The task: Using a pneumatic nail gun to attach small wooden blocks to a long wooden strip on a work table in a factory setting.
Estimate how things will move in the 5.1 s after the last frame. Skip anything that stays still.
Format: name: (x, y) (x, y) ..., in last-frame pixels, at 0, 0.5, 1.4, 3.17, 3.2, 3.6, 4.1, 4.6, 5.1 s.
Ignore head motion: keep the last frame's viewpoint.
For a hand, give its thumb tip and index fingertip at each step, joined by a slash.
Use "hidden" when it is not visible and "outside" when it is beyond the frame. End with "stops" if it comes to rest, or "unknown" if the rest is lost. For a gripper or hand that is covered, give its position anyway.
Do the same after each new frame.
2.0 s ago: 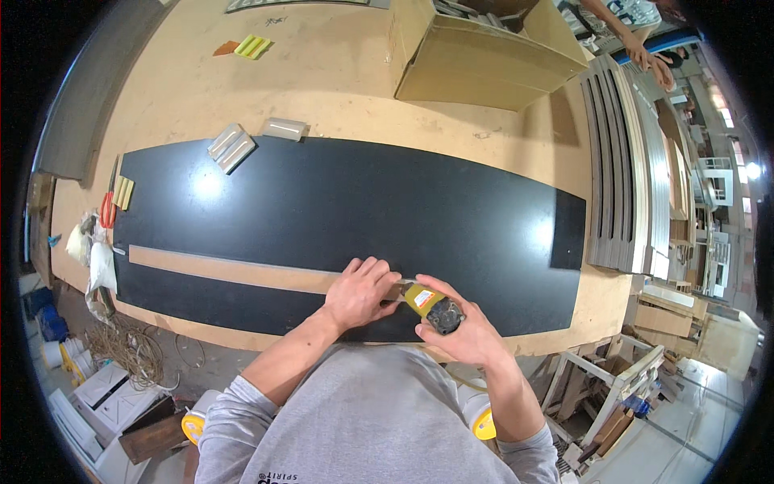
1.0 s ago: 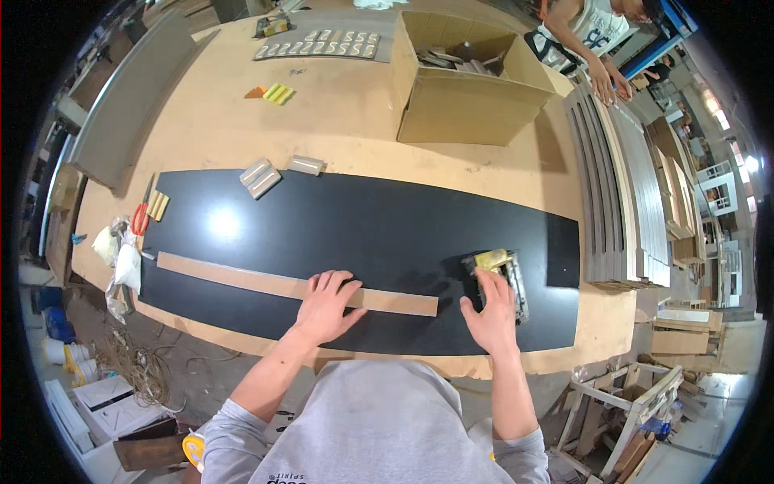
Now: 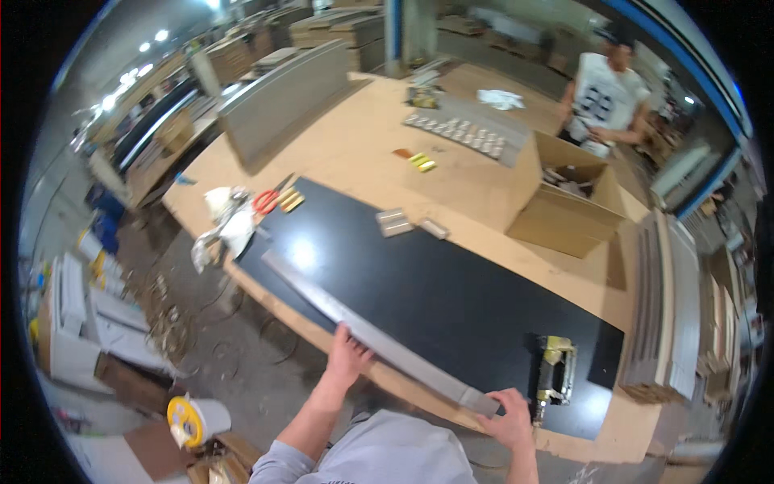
long wooden strip: (366, 335) (315, 219) (378, 309) (349, 313) stops
small wooden block: (433, 229) (433, 229) (433, 229) (441, 354) (441, 355) (464, 341) (477, 315) stops
left hand: (344, 323)/(359, 322) (303, 226)/(338, 230) (387, 312)/(385, 300) (435, 363)/(438, 342) (437, 363)/(440, 341) (462, 358)/(463, 336) (477, 324)/(475, 311) (452, 336)/(445, 316) (461, 376)/(472, 352)
right hand: (478, 417)/(489, 398) (414, 408)/(431, 388) (426, 362)/(434, 349) (458, 348)/(446, 342) (460, 348)/(448, 342) (481, 344)/(472, 334) (474, 333)/(471, 320) (489, 315)/(474, 324) (481, 333)/(492, 316)

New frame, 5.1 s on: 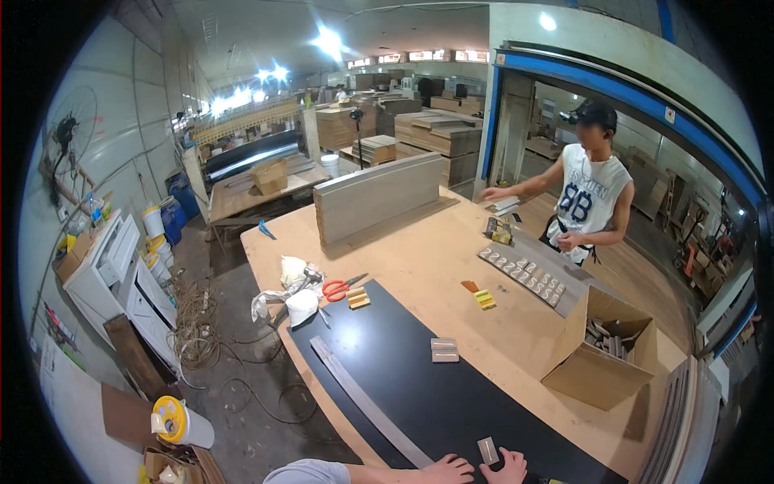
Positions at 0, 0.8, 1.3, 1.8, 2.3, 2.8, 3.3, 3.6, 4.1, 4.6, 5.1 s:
long wooden strip: (377, 416) (390, 413) (415, 409) (429, 427) (421, 428) (422, 440) stops
small wooden block: (487, 450) (511, 467) (495, 482) outside outside outside outside outside outside hidden hidden
left hand: outside/(474, 479) outside outside/(480, 481) (461, 483)/(479, 474) (459, 483)/(476, 469) outside stops
right hand: (488, 464)/(505, 452) outside/(519, 479) outside outside outside outside outside outside outside outside outside

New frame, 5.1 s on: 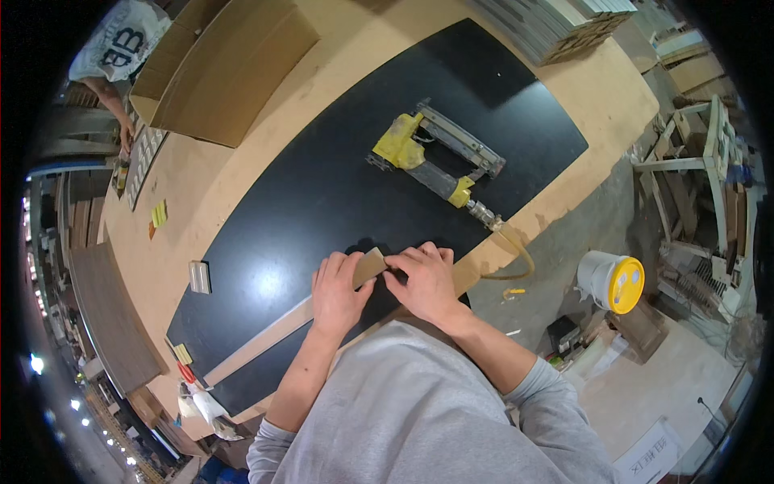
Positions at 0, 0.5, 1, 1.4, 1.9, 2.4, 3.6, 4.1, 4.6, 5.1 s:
yellow pneumatic nail gun: (431, 150) (431, 150) (431, 150) (431, 150) (431, 150) (435, 173) (415, 261) (413, 198) (423, 170) (419, 167)
left hand: (369, 283)/(360, 256) (371, 283)/(361, 256) (370, 283)/(360, 255) (372, 283)/(361, 256) (375, 279)/(364, 255) (384, 277)/(372, 252) (385, 276)/(375, 253) (377, 281)/(362, 254) (354, 288)/(339, 268) (362, 276)/(344, 255)
right hand: (388, 276)/(390, 264) (394, 269)/(389, 258) (394, 269)/(380, 245) (397, 266)/(381, 250) (413, 196)/(408, 161) (435, 198)/(405, 137) (410, 292)/(384, 245) (406, 236)/(408, 175) (407, 217)/(415, 164) (421, 195)/(411, 129)

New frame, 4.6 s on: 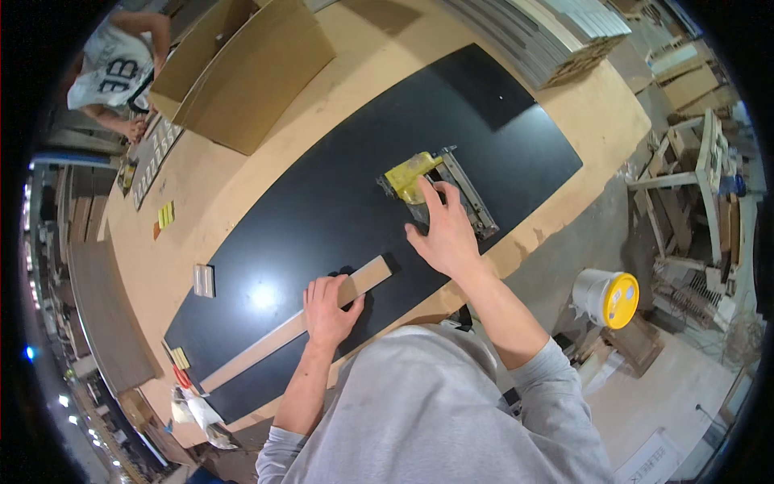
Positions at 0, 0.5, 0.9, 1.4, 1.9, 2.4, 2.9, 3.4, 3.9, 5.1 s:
yellow pneumatic nail gun: (431, 186) (427, 183) (421, 234) (395, 263) (405, 270) (427, 192) (451, 170) stops
long wooden strip: (298, 324) (293, 320) (278, 325) (267, 332) (269, 331) (275, 330) (283, 342) (290, 372) (275, 401) outside
left hand: (360, 298)/(346, 278) (368, 286)/(352, 265) (382, 280)/(365, 258) (386, 280)/(369, 258) (385, 279)/(368, 258) (361, 289)/(339, 265) (364, 324)/(351, 318) (319, 349)/(322, 340) (311, 374)/(309, 355) (420, 234)/(393, 225)
right hand: (414, 230)/(424, 180) (429, 209)/(422, 147) (417, 273)/(387, 213) (389, 291)/(365, 249) (394, 302)/(375, 256) (412, 224)/(414, 172) (401, 270)/(381, 239) (435, 297)/(422, 273) (467, 356)/(466, 328) (591, 121)/(589, 95)

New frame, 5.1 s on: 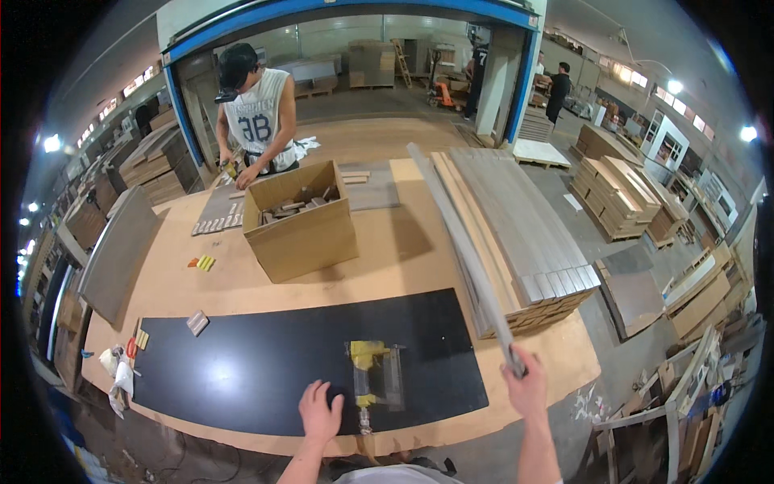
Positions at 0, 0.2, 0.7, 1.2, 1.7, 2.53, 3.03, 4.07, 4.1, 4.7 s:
long wooden strip: (466, 252) (483, 236) (487, 221) (484, 217) (487, 224) (474, 229) hidden hidden hidden hidden
left hand: (340, 400)/(328, 385) (324, 416)/(312, 400) (322, 417)/(311, 402) (322, 417)/(311, 402) (321, 418)/(310, 403) (326, 439)/(323, 422) (234, 427)/(227, 415) (144, 338)/(144, 334) (133, 328)/(131, 322) (91, 294)/(87, 286)
right hand: (501, 371)/(510, 350) (515, 328)/(522, 310) (512, 287)/(518, 271) (511, 289)/(520, 273) (515, 306)/(527, 292) (352, 436)/(357, 419) (404, 412)/(401, 402) (236, 389)/(238, 376) (236, 390)/(237, 377) (234, 395)/(235, 382)

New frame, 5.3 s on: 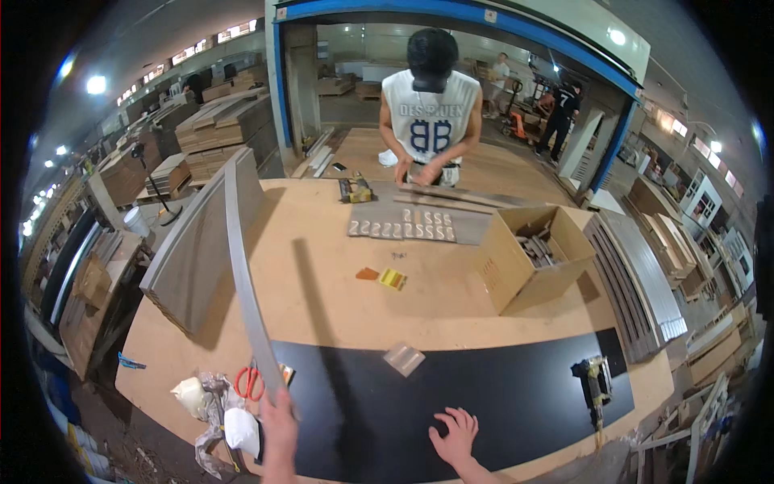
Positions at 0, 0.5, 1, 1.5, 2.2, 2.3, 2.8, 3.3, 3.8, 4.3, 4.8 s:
long wooden strip: (243, 284) (269, 312) (408, 427) (443, 425) stops
small wooden block: (409, 363) (409, 363) (409, 363) (409, 363) (409, 363) (409, 363) (410, 362) (479, 450) (514, 457) (538, 432) (544, 433)
left hand: (280, 386)/(281, 387) (411, 465)/(404, 450) (397, 444)/(418, 428) (411, 445)/(413, 449) (388, 403)/(381, 397) (395, 388)/(377, 371) (407, 374)/(386, 346) (462, 458)/(461, 425) (492, 471)/(497, 443) outside (503, 462)/(496, 451)
right hand: (433, 430)/(438, 416) (387, 452)/(375, 444) (525, 455)/(527, 447) (529, 439)/(532, 422) (468, 466)/(470, 455) (466, 460)/(469, 451) (462, 456)/(467, 451) (483, 460)/(490, 435) (506, 469)/(506, 451) (527, 446)/(533, 429) (534, 447)/(544, 431)

